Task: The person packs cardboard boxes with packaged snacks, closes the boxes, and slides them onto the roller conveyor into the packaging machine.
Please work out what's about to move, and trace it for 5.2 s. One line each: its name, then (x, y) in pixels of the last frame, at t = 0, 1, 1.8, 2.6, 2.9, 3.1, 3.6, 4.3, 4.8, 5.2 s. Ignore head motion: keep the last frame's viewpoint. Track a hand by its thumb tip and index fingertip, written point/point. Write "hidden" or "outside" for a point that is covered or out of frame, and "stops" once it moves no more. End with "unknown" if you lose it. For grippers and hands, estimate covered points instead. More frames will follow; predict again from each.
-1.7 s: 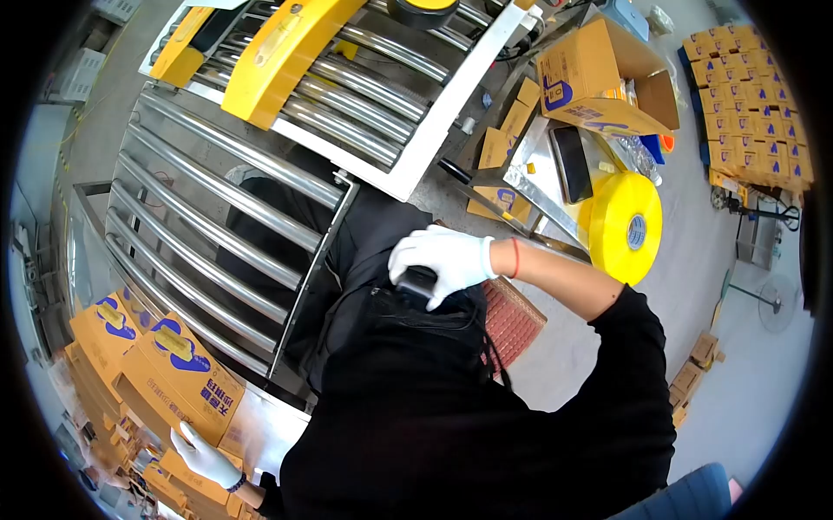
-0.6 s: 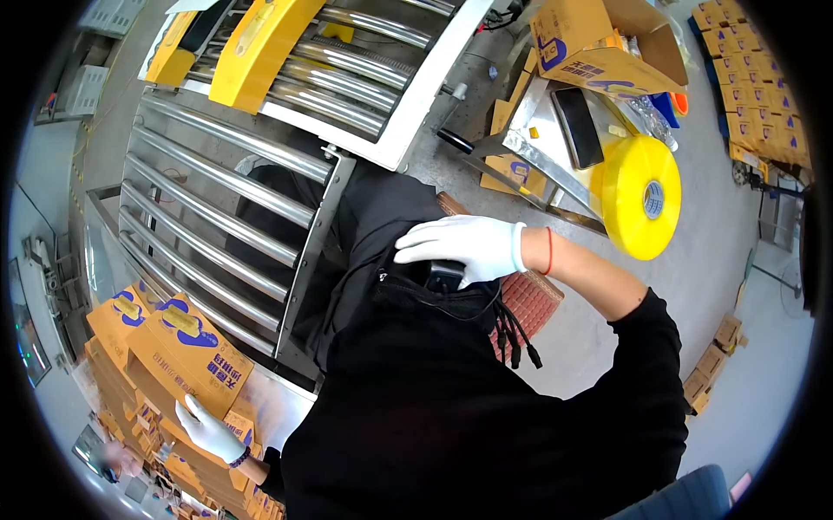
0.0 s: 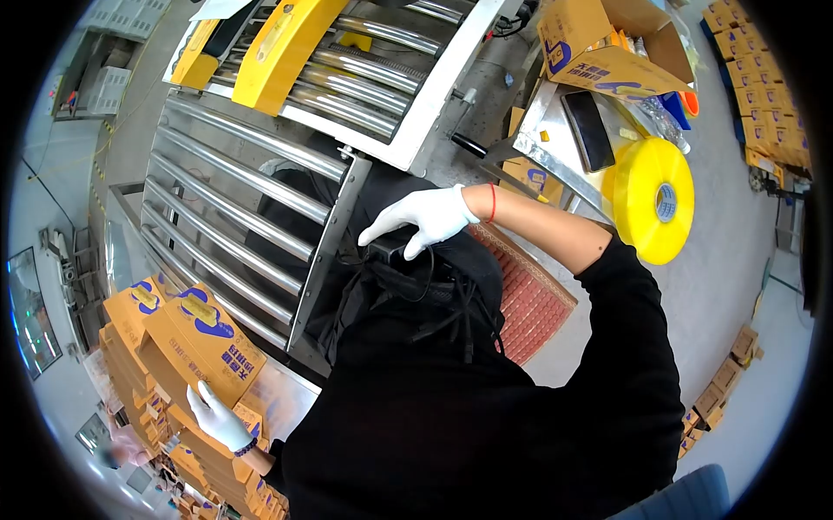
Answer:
yellow cardboard snack box: (199, 351) (200, 352) (200, 351) (202, 348) (202, 347) (201, 348) (200, 348) (201, 346) (166, 286) (172, 280)
left hand: (199, 386)/(189, 382) (197, 388)/(189, 384) (196, 385)/(190, 383) (201, 382)/(193, 382) (202, 382)/(193, 381) (203, 381)/(193, 381) (203, 383)/(193, 382) (204, 382)/(195, 378) (203, 346)/(186, 345) (176, 287)/(152, 301)
right hand: (408, 260)/(363, 243) (411, 259)/(397, 248) (406, 256)/(392, 247) (405, 252)/(388, 250) (406, 257)/(390, 249) (407, 265)/(390, 252) (412, 255)/(397, 251) (415, 262)/(398, 253) (233, 272)/(172, 249) (171, 271)/(115, 241)

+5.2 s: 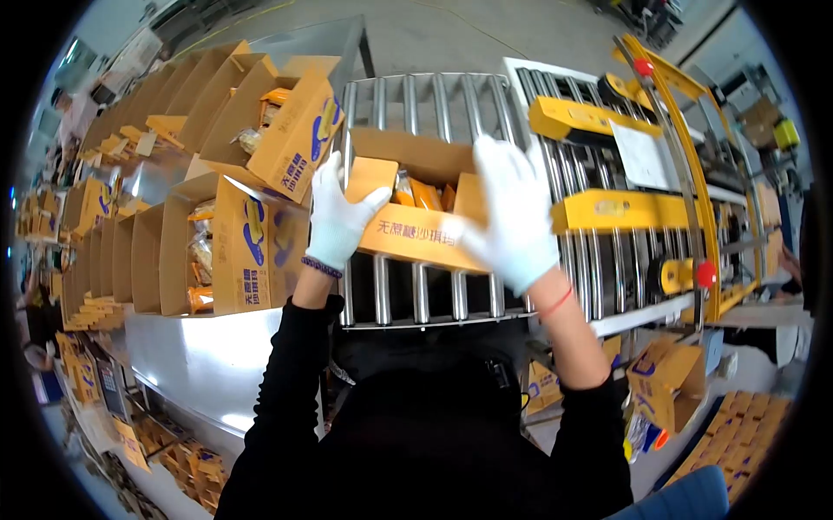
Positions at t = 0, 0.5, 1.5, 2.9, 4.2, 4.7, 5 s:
yellow cardboard snack box: (416, 205) (558, 142) hidden hidden hidden hidden hidden
yellow cardboard snack box: (277, 133) (277, 133) (416, 133) (602, 148) hidden hidden hidden
yellow cardboard snack box: (219, 247) (219, 247) hidden (302, 182) (524, 140) (605, 117) (605, 117)
yellow cardboard snack box: (224, 101) (224, 101) (224, 101) (224, 101) (255, 87) (396, 99) (407, 92)
left hand: (378, 191)/(336, 155) (492, 173)/(486, 160) (376, 108)/(372, 91) (291, 163)/(271, 155) (322, 105)/(312, 120) (343, 101)/(337, 89) (391, 95)/(377, 85)
right hand: (454, 222)/(481, 145) (497, 160)/(501, 111) (429, 159)/(435, 111) (365, 184)/(345, 110) (524, 172)/(549, 123) (476, 192)/(493, 138) (449, 123)/(467, 64)

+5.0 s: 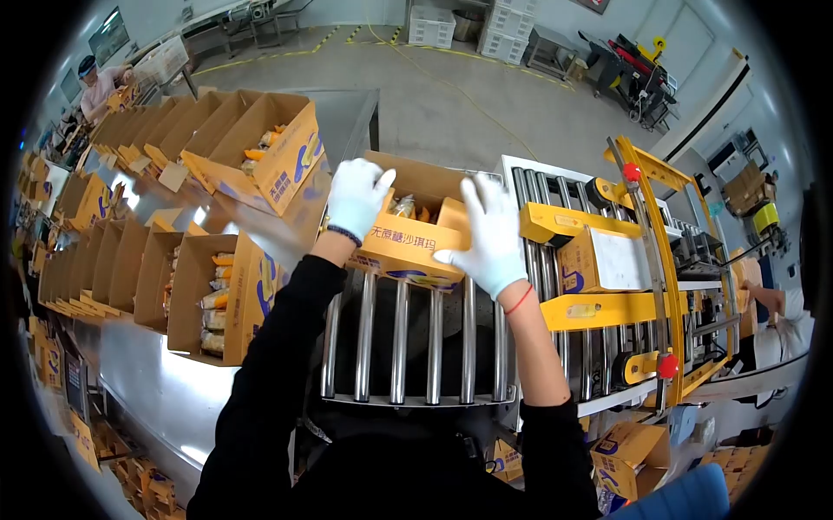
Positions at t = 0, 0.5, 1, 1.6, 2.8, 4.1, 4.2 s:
yellow cardboard snack box: (414, 224) (398, 244) (534, 275) (564, 283) hidden hidden hidden
yellow cardboard snack box: (221, 299) (221, 299) (206, 308) (324, 270) (564, 264) hidden hidden
yellow cardboard snack box: (258, 149) (258, 149) (258, 149) (258, 149) (314, 187) (532, 294) (532, 294)
yellow cardboard snack box: (159, 279) (159, 279) (159, 279) (159, 279) (159, 279) (207, 308) (247, 305)
left hand: (395, 193)/(383, 180) (381, 201)/(360, 189) (269, 266)/(237, 238) (275, 234)/(276, 235) (323, 230)/(317, 224) (270, 301)/(257, 270) (240, 270)/(232, 242)
right hand: (444, 234)/(469, 181) (440, 271)/(450, 205) (508, 268)/(512, 228) (371, 304)/(369, 275) (453, 264)/(484, 215) (406, 312)/(396, 286) (357, 359)/(344, 305)

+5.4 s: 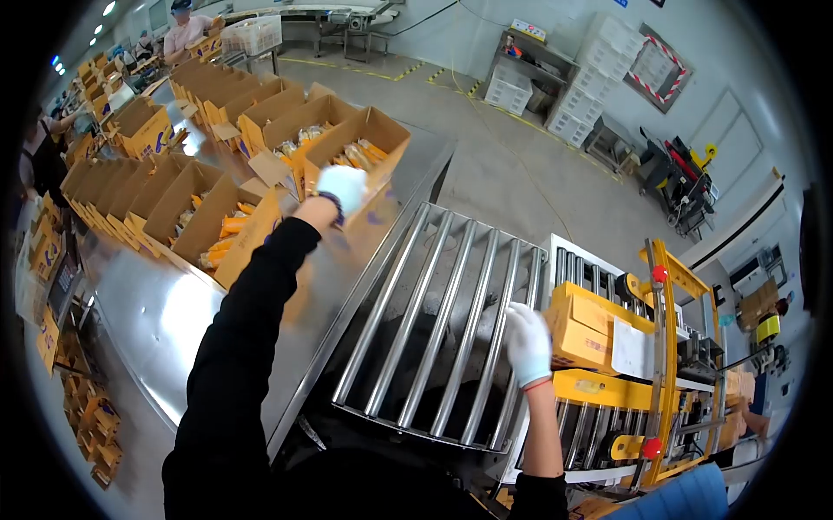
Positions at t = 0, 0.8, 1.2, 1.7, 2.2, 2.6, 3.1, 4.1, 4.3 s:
yellow cardboard snack box: (358, 156) (452, 281) (571, 329) (595, 345) hidden hidden hidden hidden hidden
yellow cardboard snack box: (308, 133) (308, 133) (350, 166) (421, 276) (436, 291) (559, 327) (586, 352) hidden hidden
yellow cardboard snack box: (232, 234) (232, 234) (232, 234) (232, 234) (232, 234) (232, 234) (348, 310) (381, 282) (380, 291)
left hand: (364, 191)/(355, 187) (444, 251)/(435, 241) (405, 211)/(401, 185) (337, 243)/(338, 232) (424, 256)/(415, 246) (389, 299)/(383, 252) (278, 241)/(270, 225) (352, 315)/(363, 287) (375, 267)/(362, 248)
right hand: (514, 327)/(507, 312) (464, 333)/(489, 282) (528, 326)/(536, 300) (444, 346)/(446, 305) (456, 359)/(475, 303) (518, 333)/(554, 295) (375, 370)/(381, 314) (394, 377)/(383, 345) (404, 337)/(440, 276)

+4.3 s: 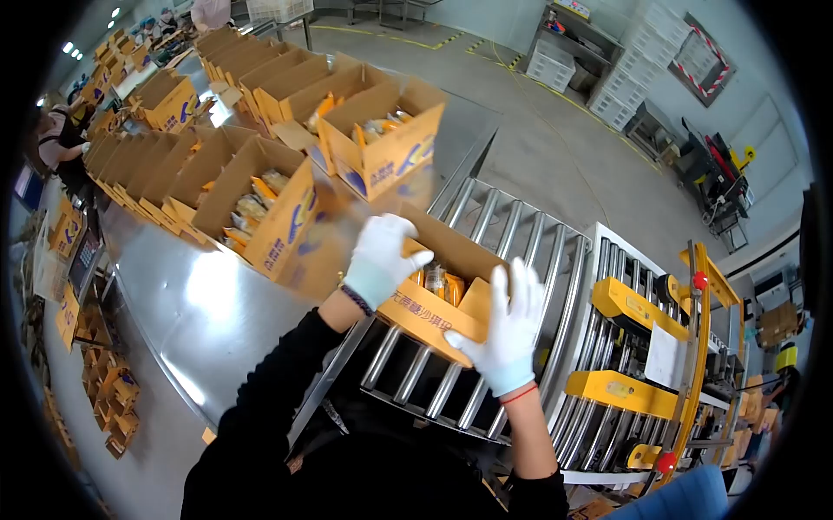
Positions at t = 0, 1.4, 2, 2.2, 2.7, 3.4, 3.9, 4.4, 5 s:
yellow cardboard snack box: (436, 289) (653, 371) hidden hidden hidden hidden hidden hidden hidden
yellow cardboard snack box: (260, 205) (500, 304) (628, 338) (633, 338) (648, 352) hidden hidden hidden hidden
yellow cardboard snack box: (383, 134) (383, 134) (383, 134) (390, 145) (455, 244) (545, 293) (669, 359) (669, 359) hidden
yellow cardboard snack box: (328, 107) (328, 107) (328, 107) (328, 107) (328, 107) (328, 107) (420, 157) (551, 264) (570, 291)
left hand: (426, 254)/(412, 233) (422, 237)/(415, 236) (541, 323)/(546, 313) (479, 237)/(475, 196) (407, 158)/(391, 142) (517, 262)/(502, 237) (410, 177)/(395, 174) (501, 196)/(486, 203) (527, 232)/(519, 222)
right hand: (453, 332)/(497, 272) (465, 319)/(473, 286) (542, 325)/(573, 292) (582, 326)/(597, 300) (464, 330)/(503, 281) (522, 326)/(559, 278) (565, 332)/(570, 308) (511, 276)/(515, 259) (542, 312)/(580, 276)

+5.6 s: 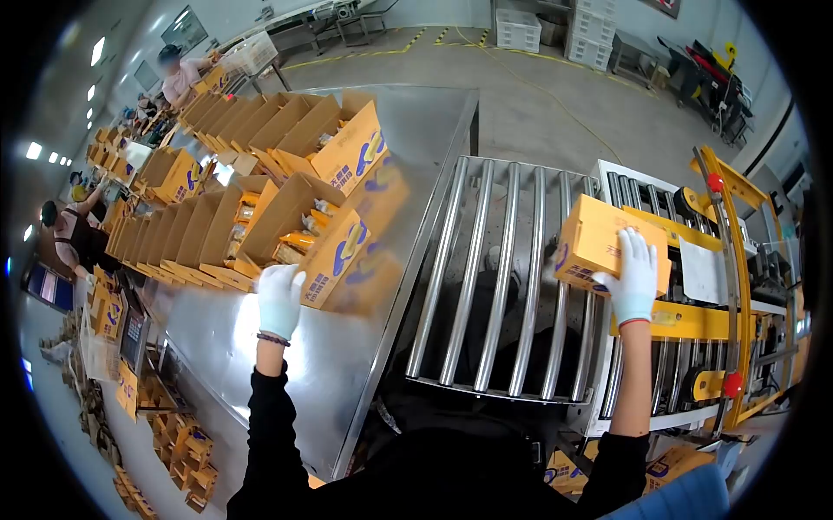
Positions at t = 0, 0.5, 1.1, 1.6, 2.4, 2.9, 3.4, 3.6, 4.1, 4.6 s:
yellow cardboard snack box: (609, 247) (652, 267) (652, 267) hidden hidden hidden hidden hidden hidden hidden
yellow cardboard snack box: (303, 240) (467, 263) (534, 251) (666, 255) (666, 255) hidden hidden hidden hidden hidden
yellow cardboard snack box: (335, 143) (335, 143) (335, 143) (384, 176) (485, 246) (593, 249) (660, 265) (670, 271) (670, 271) hidden
yellow cardboard snack box: hidden hidden (347, 145) (347, 145) (347, 145) (347, 145) (349, 159) (405, 202) (451, 247) (561, 251)
left hand: (301, 277)/(296, 268) (428, 314)/(425, 305) (506, 232)/(497, 219) (386, 207)/(378, 196) (493, 206)/(479, 201) (560, 232)/(550, 217) (337, 185)/(325, 183) (366, 244)/(358, 241) (436, 232)/(426, 217) (544, 248)/(532, 226)
right hand: (601, 277)/(625, 232) (503, 324)/(506, 276) (541, 305)/(564, 243) (587, 268)/(582, 251) (518, 247)/(525, 208) (565, 282)/(598, 226) (599, 267)/(615, 230) (504, 276)/(546, 222) (490, 281)/(490, 231) (555, 287)/(577, 226)

